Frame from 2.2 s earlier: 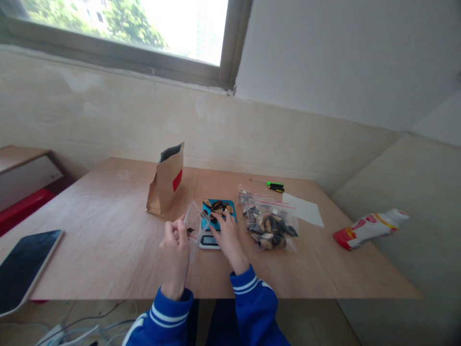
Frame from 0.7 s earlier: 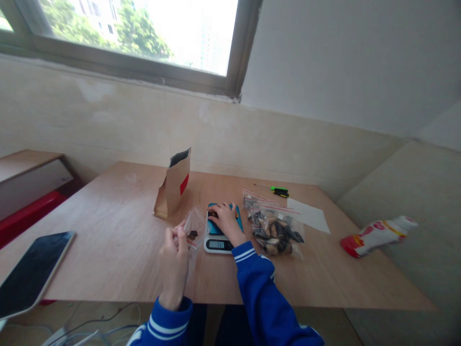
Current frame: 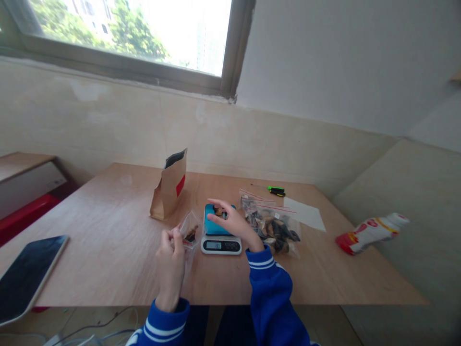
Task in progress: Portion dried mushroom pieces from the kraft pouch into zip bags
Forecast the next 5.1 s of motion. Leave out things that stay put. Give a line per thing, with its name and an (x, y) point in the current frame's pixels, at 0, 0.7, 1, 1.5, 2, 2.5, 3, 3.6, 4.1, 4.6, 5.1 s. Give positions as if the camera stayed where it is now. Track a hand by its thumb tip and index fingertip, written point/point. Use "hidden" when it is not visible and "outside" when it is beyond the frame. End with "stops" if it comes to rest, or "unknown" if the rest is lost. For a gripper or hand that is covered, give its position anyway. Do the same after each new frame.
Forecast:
heap of brown and black dried mushroom pieces: (220, 210) (216, 211) (216, 210) (215, 212) (215, 210) (223, 213) (229, 216) (228, 218) (228, 224) (230, 221) hidden
right hand: (208, 215)/(206, 200) (214, 211)/(212, 212) (206, 211)/(204, 206) (215, 218)/(213, 208) (217, 210)/(212, 210) (209, 216)/(205, 207) (228, 215)/(226, 214) (227, 207)/(227, 207) (222, 215)/(220, 208) (228, 219)/(224, 218) (206, 222)/(202, 220)

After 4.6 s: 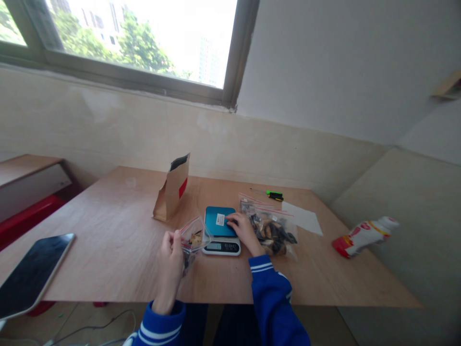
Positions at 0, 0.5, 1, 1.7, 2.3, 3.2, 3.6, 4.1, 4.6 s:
clear zip bag with red seal: (192, 242) (196, 243) (198, 246) (207, 245) (215, 253) (215, 257) (215, 257) (216, 252) (217, 252)
left hand: (178, 231)/(181, 243) (182, 231)/(184, 243) (184, 228)/(184, 239) (190, 232)/(194, 228) (194, 232)/(194, 236) (188, 234)/(190, 240) (189, 235)/(188, 238) (194, 237)/(190, 240) (198, 238)/(193, 240)
right hand: (228, 221)/(224, 220) (208, 221)/(204, 219) (213, 232)/(209, 220) (234, 226)/(235, 234) (245, 241)/(240, 242) (249, 247)/(242, 242) (249, 245)/(244, 249) (247, 242)/(238, 242) (251, 242)/(245, 243)

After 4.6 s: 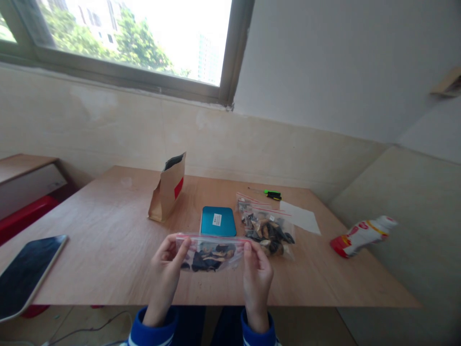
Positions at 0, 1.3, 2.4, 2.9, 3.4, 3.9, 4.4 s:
clear zip bag with red seal: (211, 254) (213, 254) (210, 255) (210, 257) (214, 261) (211, 260) (217, 262)
left hand: (192, 239)/(187, 241) (193, 242)/(193, 243) (195, 245)/(196, 245) (195, 246)/(194, 247) (197, 249)/(196, 250) (202, 252)/(203, 252) (210, 256)/(213, 256)
right hand: (247, 243)/(241, 244) (235, 247)/(232, 248) (225, 245)/(223, 243) (224, 247)/(223, 253) (234, 254)/(244, 232) (217, 252)/(217, 256) (228, 253)/(223, 259)

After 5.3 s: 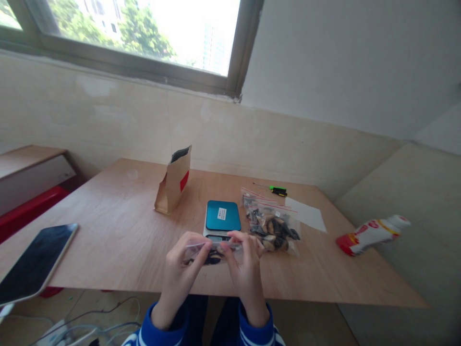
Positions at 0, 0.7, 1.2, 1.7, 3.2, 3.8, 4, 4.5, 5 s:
clear zip bag with red seal: (215, 253) (209, 256) (235, 253) (279, 226) (276, 223) (277, 223) (277, 225) (241, 242) (207, 262)
left hand: (207, 246)/(209, 248) (185, 238)/(188, 254) (200, 232)/(216, 232) (173, 229)/(185, 229) unknown
right hand: (224, 244)/(226, 242) (241, 248)/(235, 256) (259, 246)/(259, 237) (299, 205)/(310, 200) (263, 236)/(273, 225) (263, 236)/(270, 229) (268, 238)/(272, 234) (268, 242)/(260, 240) (229, 261)/(215, 265)

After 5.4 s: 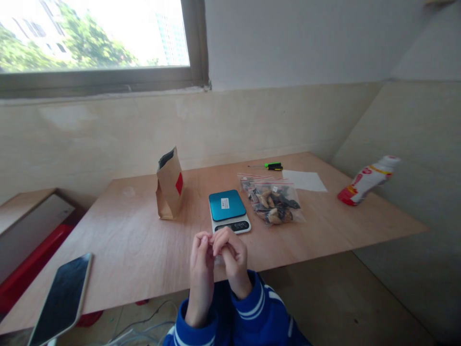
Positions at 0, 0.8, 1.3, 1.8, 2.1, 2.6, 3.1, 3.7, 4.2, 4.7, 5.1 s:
clear zip bag with red seal: (215, 258) (215, 231) (209, 239) (201, 243) (198, 235) (205, 237) (218, 234) (222, 234) (217, 242) (214, 243) (210, 241)
left hand: (209, 236)/(211, 243) (187, 235)/(184, 234) (204, 238)/(204, 245) (201, 238)/(196, 254) (203, 238)/(202, 253) (211, 239)/(216, 251) (227, 254)/(229, 272) (204, 228)/(223, 223) (203, 231)/(212, 235) (207, 228)/(216, 230) (206, 230)/(211, 231)
right hand: (219, 240)/(216, 259) (225, 224)/(223, 223) (220, 230)/(215, 231) (198, 255)/(199, 244) (207, 246)/(204, 250) (217, 238)/(212, 239) (241, 220)/(240, 222) (240, 219)/(241, 214) (220, 231)/(218, 222) (210, 236)/(207, 228) (209, 237)/(206, 231)

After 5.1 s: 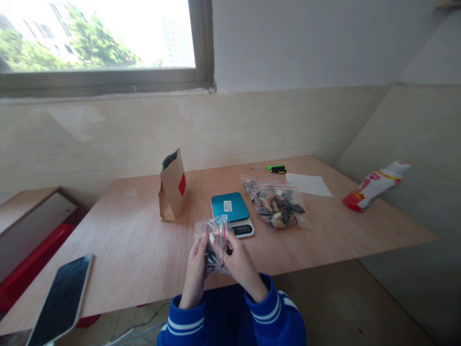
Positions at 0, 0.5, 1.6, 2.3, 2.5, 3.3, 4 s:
clear zip bag with red seal: (213, 245) (200, 241) (193, 242) (196, 240) (196, 240) (196, 239) hidden
dark dried mushroom piece: hidden hidden (211, 241) (218, 244) (220, 240) (218, 241) (236, 206)
left hand: (209, 234)/(213, 235) (198, 233)/(201, 232) (184, 238)/(188, 238) (190, 233)/(193, 230) (192, 232)/(195, 228) (187, 236)/(192, 233) unknown
right hand: (213, 241)/(209, 235) (212, 247)/(209, 239) (229, 204)/(223, 198) (211, 230)/(206, 226) (207, 235)/(200, 225) (214, 232)/(213, 222) (235, 205)/(232, 202)

